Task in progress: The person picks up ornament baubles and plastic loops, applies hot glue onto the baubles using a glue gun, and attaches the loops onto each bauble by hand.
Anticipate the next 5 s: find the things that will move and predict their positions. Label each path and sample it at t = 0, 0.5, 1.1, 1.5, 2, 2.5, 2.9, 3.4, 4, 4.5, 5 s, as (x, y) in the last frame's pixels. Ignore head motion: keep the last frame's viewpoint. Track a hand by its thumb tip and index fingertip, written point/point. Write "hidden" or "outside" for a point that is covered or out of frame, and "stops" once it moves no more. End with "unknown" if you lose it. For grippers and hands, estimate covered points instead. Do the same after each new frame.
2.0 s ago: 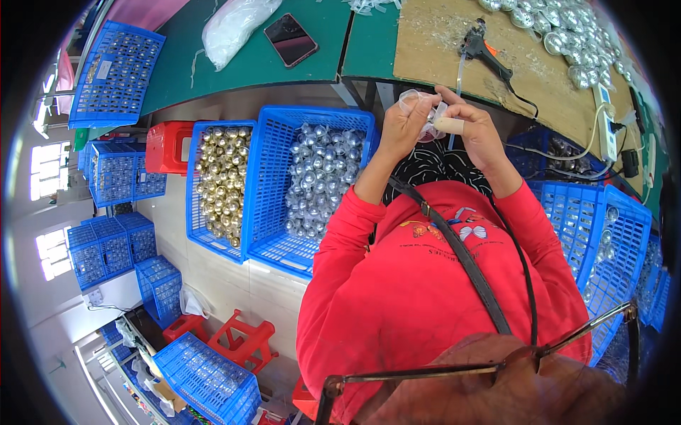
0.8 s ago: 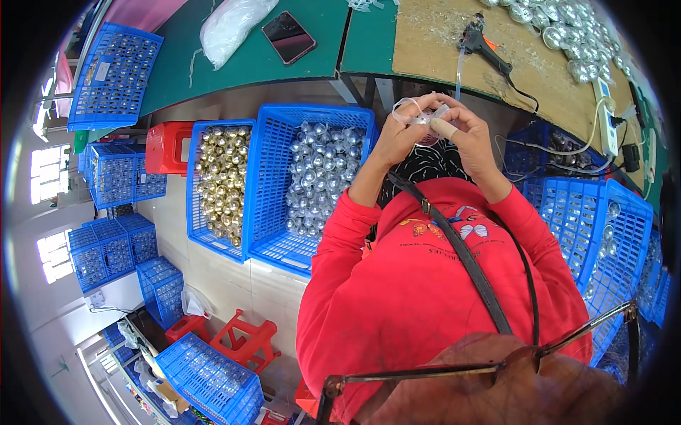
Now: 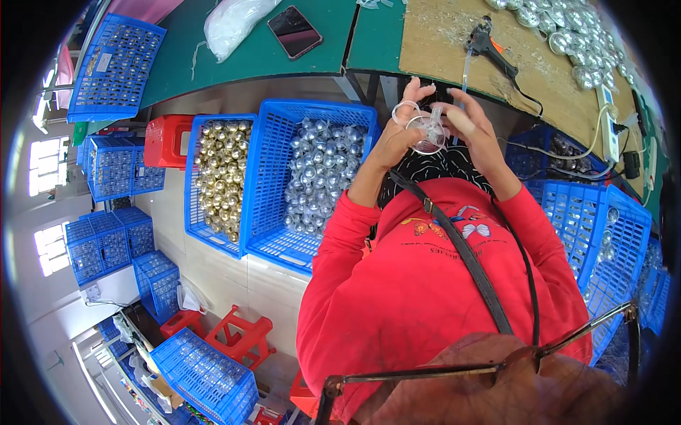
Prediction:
silver bauble with ribbon loop: (427, 134) (431, 122) (437, 114) (437, 113) (435, 120) (402, 128) hidden hidden hidden hidden hidden
silver bauble with ribbon loop: (584, 78) (584, 78) (584, 78) (584, 78) (584, 78) (584, 78) (582, 78) (578, 79) (471, 82) (449, 96) (447, 99)
left hand: (424, 133)/(415, 79) (412, 123)/(411, 77) (431, 116)/(405, 76) (423, 107)/(405, 79) (425, 115)/(401, 87) (413, 128)/(388, 103) (323, 155)/(306, 164) (350, 130)/(332, 121) (448, 84)/(459, 61) (422, 96)/(435, 67) (420, 103)/(437, 72)
right hand: (450, 114)/(452, 95) (420, 136)/(433, 89) (422, 127)/(439, 82) (425, 127)/(442, 86) (421, 134)/(439, 91) (417, 151)/(424, 103) (572, 78)/(580, 63) (576, 86)/(581, 65) (476, 95)/(463, 62) (457, 104)/(443, 75) (453, 106)/(440, 79)

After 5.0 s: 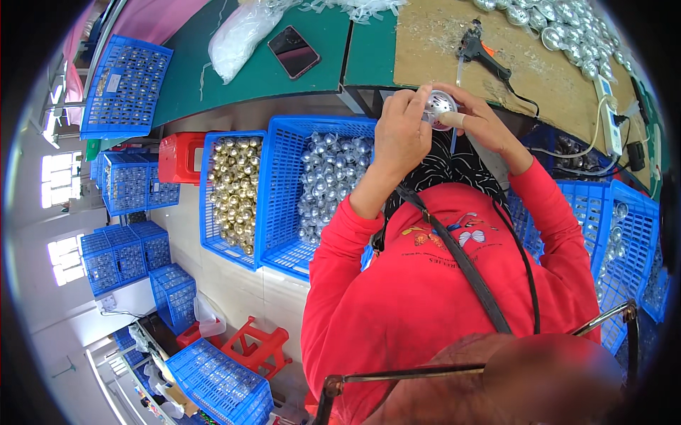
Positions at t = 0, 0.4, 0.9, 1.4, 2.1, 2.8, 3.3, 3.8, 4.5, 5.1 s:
silver bauble with ribbon loop: (439, 110) (436, 118) (433, 126) (428, 130) (428, 134) (424, 142) (429, 135) (419, 146) (409, 146) (408, 148)
left hand: (414, 116)/(427, 85) (408, 124)/(414, 91) (409, 127)/(423, 111) (408, 129)/(420, 111) (406, 129)/(415, 110) (394, 129)/(399, 106) (391, 139)/(389, 120) (419, 144)/(415, 112) (402, 127)/(416, 128) (402, 130)/(415, 128)
right hand: (446, 117)/(433, 90) (444, 123)/(433, 96) (442, 124)/(426, 103) (440, 126)/(424, 107) (433, 142)/(422, 113) (431, 145)/(419, 121) (435, 131)/(427, 120) (420, 135)/(416, 128) (426, 147)/(424, 130) (420, 150)/(417, 121)

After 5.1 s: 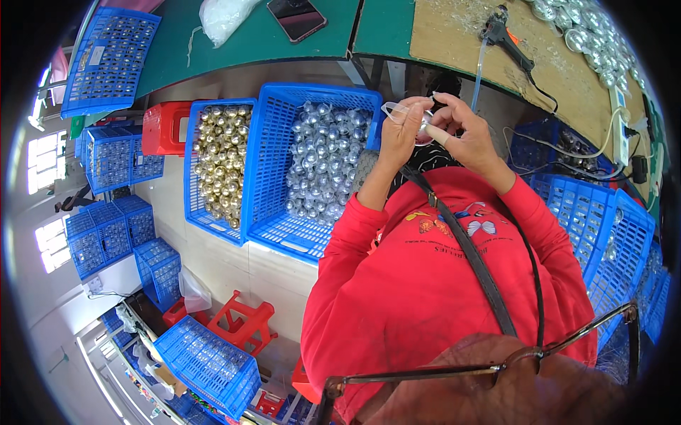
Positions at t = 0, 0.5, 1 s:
right hand: (435, 130)/(435, 99) (437, 133)/(437, 94) (479, 93)/(485, 74)

